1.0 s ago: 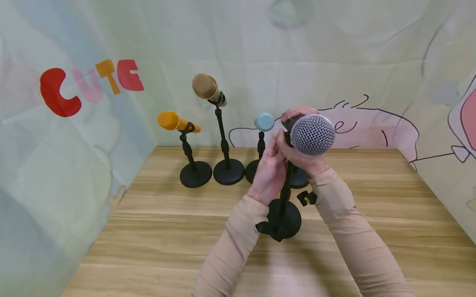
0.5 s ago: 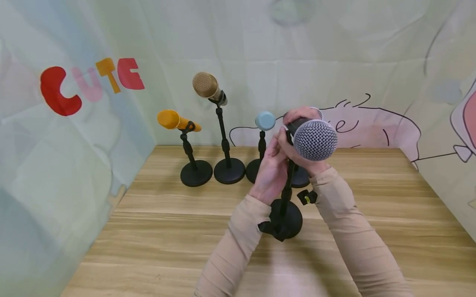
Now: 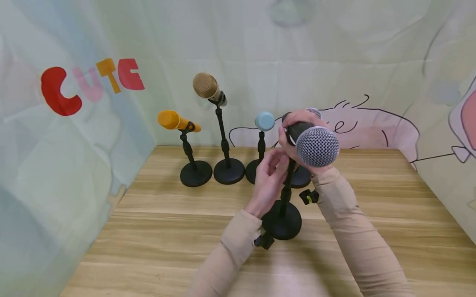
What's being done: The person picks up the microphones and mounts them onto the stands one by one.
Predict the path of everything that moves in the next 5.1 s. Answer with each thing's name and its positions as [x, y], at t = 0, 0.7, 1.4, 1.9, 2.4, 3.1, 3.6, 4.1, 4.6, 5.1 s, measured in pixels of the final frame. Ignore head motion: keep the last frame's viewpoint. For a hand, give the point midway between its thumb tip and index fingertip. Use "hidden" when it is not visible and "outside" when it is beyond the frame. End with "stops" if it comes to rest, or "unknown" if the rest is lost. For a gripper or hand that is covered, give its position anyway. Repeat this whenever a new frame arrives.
left hand: [280, 154] [288, 178] [288, 179] [287, 179] [288, 179] [286, 188] [280, 201] [280, 205] [277, 207] [277, 207]
right hand: [276, 126] [274, 127] [274, 127] [274, 131] [279, 137] [300, 148] [275, 187] [275, 196] stops

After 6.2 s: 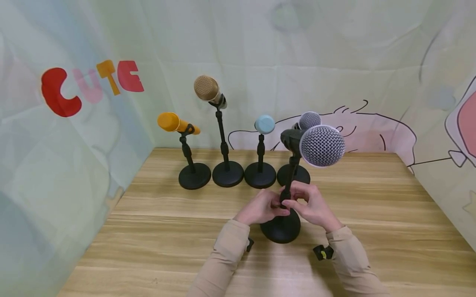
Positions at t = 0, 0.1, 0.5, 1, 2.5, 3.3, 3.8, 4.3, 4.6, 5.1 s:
black microphone with silver mesh head: [312, 144] [312, 144] [312, 144] [312, 144] [301, 177] stops

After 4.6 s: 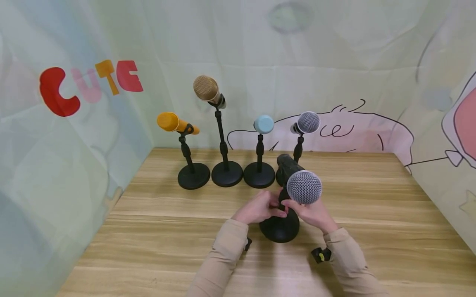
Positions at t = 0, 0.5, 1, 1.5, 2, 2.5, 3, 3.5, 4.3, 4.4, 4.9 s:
black microphone with silver mesh head: [298, 178] [299, 177] [296, 178] [297, 177] [322, 178] [357, 166] [365, 153] [365, 141] [360, 130] [359, 129] hidden
black microphone stand with round base: [283, 208] [282, 208] [282, 208] [282, 208] [298, 207] [326, 200] [333, 188] [335, 177] [332, 167] [332, 167] hidden
left hand: [277, 213] [276, 212] [277, 211] [277, 211] [273, 207] [268, 217] stops
right hand: [274, 200] [274, 194] [275, 194] [273, 194] [287, 196] [316, 186] [324, 174] [326, 164] [325, 153] [325, 152] unknown

